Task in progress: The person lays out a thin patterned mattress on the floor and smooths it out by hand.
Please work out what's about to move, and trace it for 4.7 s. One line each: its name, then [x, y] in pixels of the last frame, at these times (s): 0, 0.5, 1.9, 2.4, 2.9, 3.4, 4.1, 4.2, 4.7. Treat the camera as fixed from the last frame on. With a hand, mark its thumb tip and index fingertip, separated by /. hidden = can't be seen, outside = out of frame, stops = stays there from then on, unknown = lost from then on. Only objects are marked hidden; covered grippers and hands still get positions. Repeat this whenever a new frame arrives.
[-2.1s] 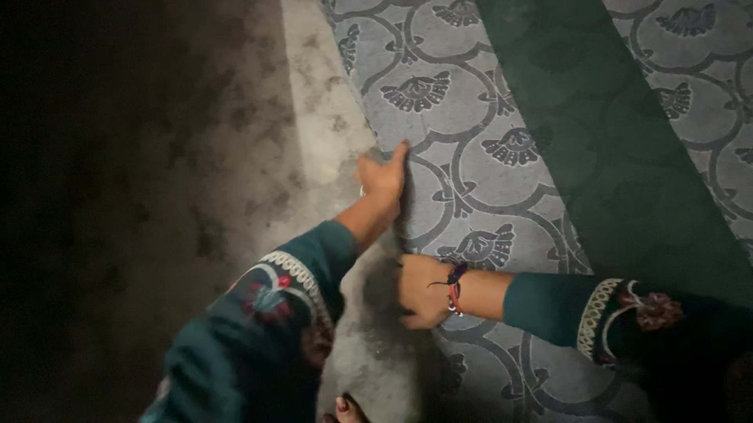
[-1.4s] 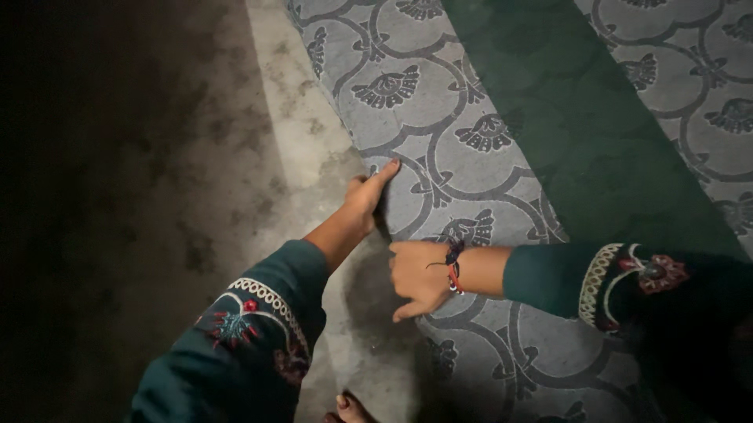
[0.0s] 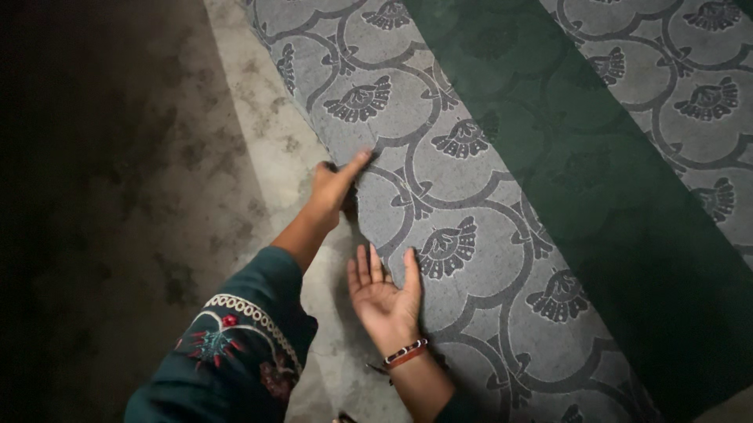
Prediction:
thin mattress with grey and green patterned cover: [535, 188] [538, 193] [547, 216] [535, 193] [525, 186] [532, 188] [522, 252] stops
left hand: [364, 155]/[351, 160] [367, 173]/[336, 170] [350, 171]/[335, 171] [316, 166]/[331, 183] [315, 170]/[338, 183] [360, 176]/[369, 188] [232, 196]/[199, 178] [264, 189]/[251, 169] [347, 174]/[333, 152]
right hand: [412, 251]/[380, 247] [383, 289]/[352, 282] [413, 251]/[412, 212] [410, 185]/[417, 149] [388, 190]/[384, 174] [365, 195]/[370, 193] [378, 305]/[361, 262] [354, 321]/[352, 290] [461, 149]/[485, 128]

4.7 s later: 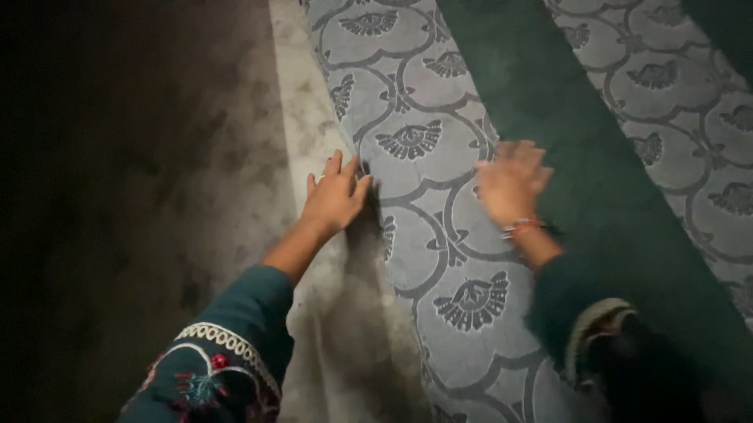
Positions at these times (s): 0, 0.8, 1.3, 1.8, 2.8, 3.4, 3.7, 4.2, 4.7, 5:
thin mattress with grey and green patterned cover: [559, 200] [559, 200] [559, 200] [559, 200] [559, 200] [559, 200] [559, 200] [518, 254] [524, 251] [520, 258]
left hand: [369, 180]/[356, 156] [413, 163]/[395, 133] [412, 221]/[398, 192] [409, 241]/[396, 212] [335, 304]/[381, 256] [366, 252]/[401, 233] [316, 228]/[349, 201] [339, 242]/[342, 233] [362, 237]/[355, 225] [343, 237]/[323, 220]
right hand: [482, 168]/[507, 150] [436, 207]/[447, 169] [438, 266]/[447, 220] [417, 308]/[441, 240] [415, 333]/[446, 263] [491, 237]/[522, 210] [367, 277]/[376, 237] [363, 282]/[374, 237] [364, 291]/[353, 259] [365, 293]/[352, 270]

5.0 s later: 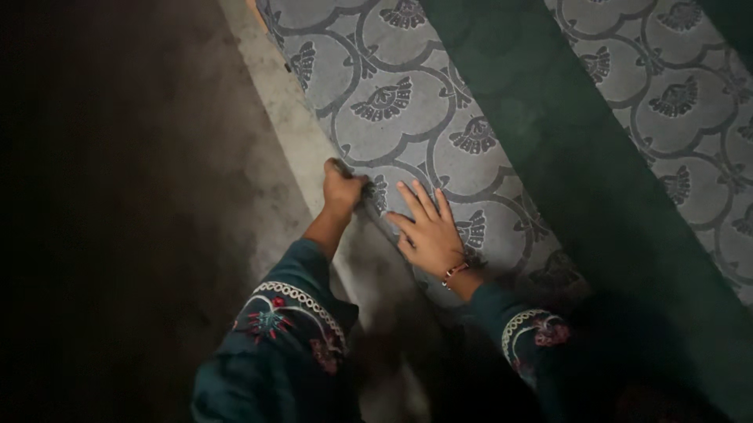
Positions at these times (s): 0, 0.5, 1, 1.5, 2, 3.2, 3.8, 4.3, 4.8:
thin mattress with grey and green patterned cover: [541, 182] [545, 187] [542, 196] [540, 199] [543, 187] [534, 180] [547, 177] [578, 226] [578, 226]
left hand: [363, 179]/[338, 164] [354, 186]/[337, 183] [378, 162]/[369, 167] [383, 154]/[352, 160] [375, 141]/[357, 137] [381, 121]/[347, 119] [384, 128]/[347, 124] [415, 169]/[392, 128] [454, 174]/[453, 142]
right hand: [404, 236]/[389, 215] [401, 242]/[390, 224] [405, 244]/[394, 226] [401, 250]/[394, 228] [375, 287]/[369, 274] [455, 229]/[406, 215] [445, 231]/[395, 232] [448, 195]/[449, 191] [481, 250]/[487, 226]

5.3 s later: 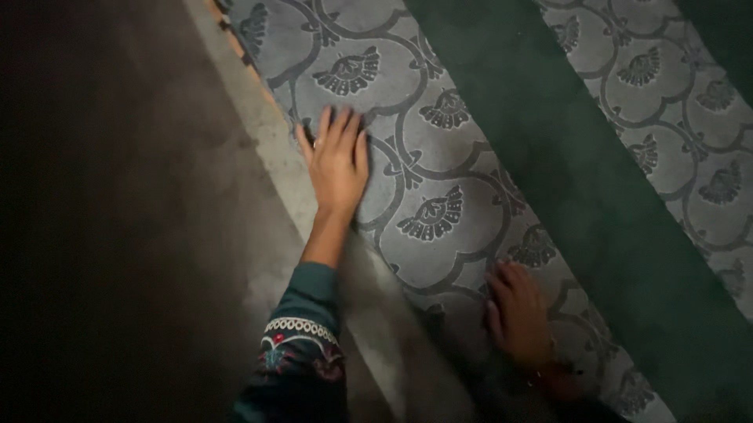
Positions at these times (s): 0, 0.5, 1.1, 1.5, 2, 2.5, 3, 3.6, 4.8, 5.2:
thin mattress with grey and green patterned cover: [529, 182] [529, 182] [529, 182] [529, 182] [529, 182] [499, 157] [462, 112] [504, 168] [529, 177] [553, 184]
left hand: [361, 137]/[356, 117] [390, 142]/[380, 112] [407, 148]/[382, 107] [406, 140]/[379, 98] [387, 130]/[373, 92] [345, 137]/[336, 140] [340, 120]/[333, 122] [365, 145]/[345, 142] [360, 145]/[327, 157] [335, 157]/[320, 154]
right hand: [493, 302]/[492, 274] [527, 345]/[531, 314] [534, 330]/[531, 288] [561, 217]/[539, 200] [401, 256]/[394, 240] [403, 252]/[408, 239] [409, 250]/[410, 217] [426, 262]/[427, 221] [410, 286]/[414, 263] [407, 294]/[418, 271]

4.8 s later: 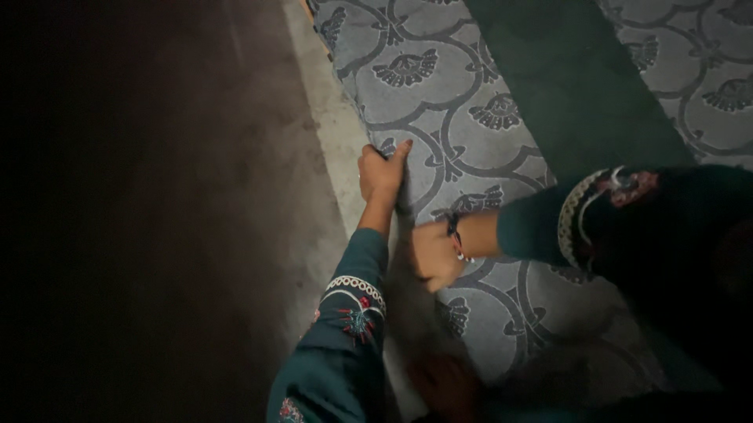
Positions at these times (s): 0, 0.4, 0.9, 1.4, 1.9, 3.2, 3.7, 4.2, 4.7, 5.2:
thin mattress with grey and green patterned cover: [565, 188] [587, 197] [559, 135] [555, 131] [595, 149] [576, 163] [586, 152] [583, 154] [583, 154] [595, 144]
left hand: [410, 145]/[379, 155] [386, 151]/[373, 152] [351, 108]/[352, 115] [403, 129]/[397, 126] [377, 195]/[376, 181] [369, 137]/[364, 136] [427, 146]/[415, 136] [433, 131]/[412, 127] [426, 131]/[411, 133] [408, 139]/[359, 123]
right hand: [431, 284]/[439, 265] [426, 288]/[442, 270] [417, 111]/[415, 102] [430, 105]/[429, 91] [439, 183]/[430, 170] [428, 264]/[423, 240] [450, 263]/[456, 262] [446, 280]/[451, 269] [430, 284]/[430, 272] [483, 203]/[480, 164]

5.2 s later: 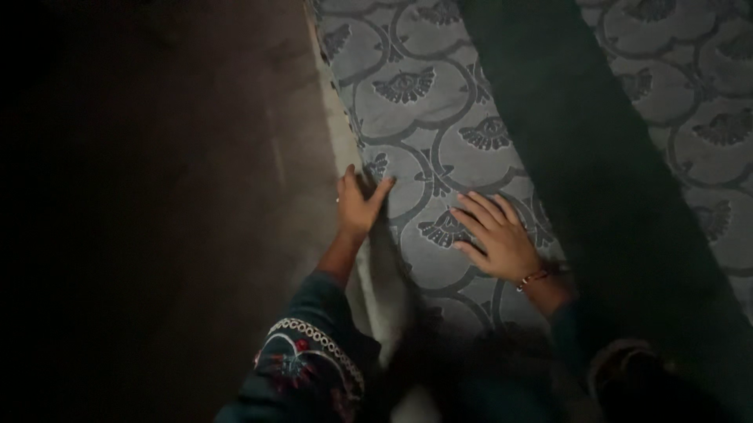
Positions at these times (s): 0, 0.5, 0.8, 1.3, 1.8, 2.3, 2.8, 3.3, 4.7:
thin mattress with grey and green patterned cover: [559, 194] [587, 200] [557, 188] [548, 151] [536, 64] [519, 85] [541, 142] [537, 181] [532, 197]
left hand: [391, 180]/[349, 164] [388, 156]/[358, 136] [403, 127]/[373, 106] [350, 57]/[341, 78] [324, 25]/[325, 33] outside/[330, 4] [355, 25]/[347, 24] [377, 46]/[365, 40] [396, 84]/[385, 91]
right hand: [455, 245]/[452, 209] [463, 268]/[470, 228] [473, 297]/[478, 251] [458, 180]/[471, 150] [456, 190]/[461, 169] [462, 174]/[466, 149] [417, 182]/[415, 171] [454, 249]/[420, 228] [447, 246]/[412, 221]

